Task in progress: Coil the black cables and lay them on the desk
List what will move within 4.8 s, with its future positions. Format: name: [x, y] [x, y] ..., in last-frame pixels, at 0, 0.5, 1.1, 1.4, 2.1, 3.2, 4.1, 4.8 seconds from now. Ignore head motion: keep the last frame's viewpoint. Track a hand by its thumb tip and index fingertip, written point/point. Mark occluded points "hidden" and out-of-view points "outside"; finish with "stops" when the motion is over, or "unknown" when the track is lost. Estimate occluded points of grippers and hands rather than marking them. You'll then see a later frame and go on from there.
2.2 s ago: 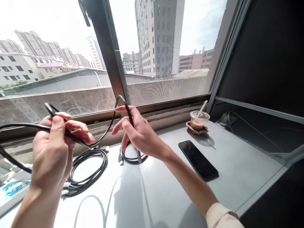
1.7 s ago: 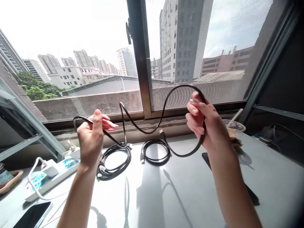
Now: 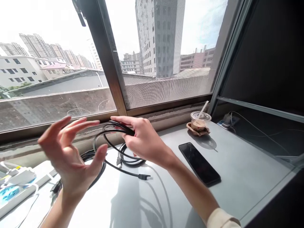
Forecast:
black HDMI cable: [119, 142] [106, 137] [104, 148] [110, 148] [120, 133] [143, 123] [139, 127] [130, 128]
left hand: [117, 146]/[85, 115] [96, 127]/[94, 144] [96, 136]/[86, 152] unknown
right hand: [125, 135]/[109, 117] [123, 136]/[98, 113] [89, 148]/[78, 152] [90, 141]/[78, 149] [115, 116]/[104, 118] [144, 107]/[141, 101] [140, 112]/[135, 104] [133, 115]/[128, 109]

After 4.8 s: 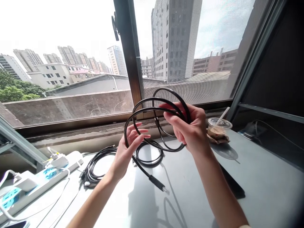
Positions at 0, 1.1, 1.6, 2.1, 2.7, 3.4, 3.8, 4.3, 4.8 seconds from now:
black HDMI cable: [156, 127] [136, 119] [136, 132] [125, 138] [132, 141] [134, 139] [143, 133] [147, 141] [143, 131]
left hand: [143, 134]/[140, 124] [121, 121]/[124, 128] [128, 133]/[120, 112] unknown
right hand: [164, 114]/[158, 109] [148, 118]/[149, 107] [155, 115]/[151, 111] [141, 122]/[146, 131] [135, 133]/[139, 142] [142, 121]/[136, 113] [152, 118]/[149, 113] [156, 134]/[149, 126] [153, 123]/[148, 118]

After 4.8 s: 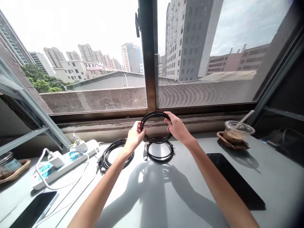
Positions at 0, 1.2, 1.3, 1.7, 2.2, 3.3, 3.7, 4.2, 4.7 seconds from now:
black HDMI cable: [156, 127] [156, 125] [155, 123] [153, 121] [154, 120] [152, 127] [156, 132] [159, 141] [158, 146]
left hand: [147, 129]/[145, 126] [147, 128]/[147, 128] [145, 127]/[147, 126] [146, 125]/[145, 124] [143, 126]/[144, 124] [144, 119]/[141, 122] [149, 124]/[144, 130] [151, 139]/[149, 132] [149, 144]/[150, 138]
right hand: [167, 120]/[162, 115] [169, 120]/[165, 108] [167, 123]/[166, 109] [166, 121]/[166, 109] [167, 123]/[168, 108] [162, 118]/[160, 110] [163, 120]/[160, 112] [166, 130]/[167, 129] [165, 137]/[167, 135]

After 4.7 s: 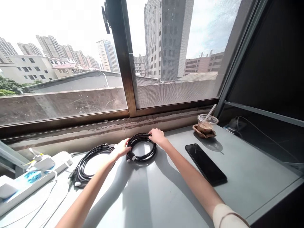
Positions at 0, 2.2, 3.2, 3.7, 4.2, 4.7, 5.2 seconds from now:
black HDMI cable: [95, 164] hidden hidden [96, 150] [94, 138] [98, 117] [101, 122]
right hand: [148, 138]/[150, 135] [139, 140]/[137, 143] [137, 141]/[137, 145] [109, 160]/[110, 153] [138, 115]/[136, 126] [166, 97]/[153, 112] [194, 92]/[174, 95]

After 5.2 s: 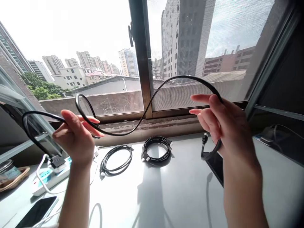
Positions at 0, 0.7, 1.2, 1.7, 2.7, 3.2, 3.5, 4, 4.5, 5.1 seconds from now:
black HDMI cable: [128, 120] [138, 136] [153, 145] [157, 133] [140, 137] [143, 127] [144, 124] [139, 124] [160, 138] [160, 139]
left hand: [62, 110]/[95, 129] [126, 137]/[130, 163] [153, 147]/[151, 164] [146, 147]/[129, 113] [133, 121]/[124, 142] [129, 119]/[120, 145] [121, 118]/[118, 140] [121, 122]/[111, 142] [146, 128]/[139, 142] [154, 133]/[160, 144]
right hand: [214, 96]/[192, 99] [152, 126]/[147, 116] [147, 133]/[143, 130] [160, 124]/[156, 105] [150, 129]/[145, 123] [164, 115]/[161, 106] [157, 119]/[159, 109] [172, 107]/[165, 99] [159, 125]/[161, 130] [159, 136]/[155, 147]

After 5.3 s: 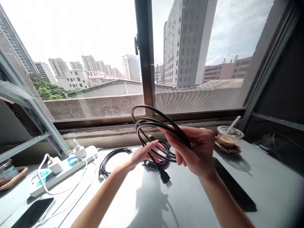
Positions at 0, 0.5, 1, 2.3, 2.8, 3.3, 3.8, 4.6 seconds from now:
black HDMI cable: [161, 136] [160, 126] [157, 135] [177, 133] [169, 131] [160, 137] [144, 137] [148, 144]
left hand: [159, 138]/[164, 151] [147, 128]/[148, 139] [131, 126]/[134, 146] [167, 155]/[168, 158] [149, 129]/[149, 126] [151, 136]/[151, 129] [135, 130]/[132, 121] [143, 128]/[143, 129]
right hand: [166, 134]/[160, 141] [164, 126]/[166, 108] [165, 128]/[177, 99] [208, 119]/[208, 99] [177, 117]/[173, 109] [165, 120]/[167, 109] [157, 128]/[160, 131] [162, 134]/[151, 123]

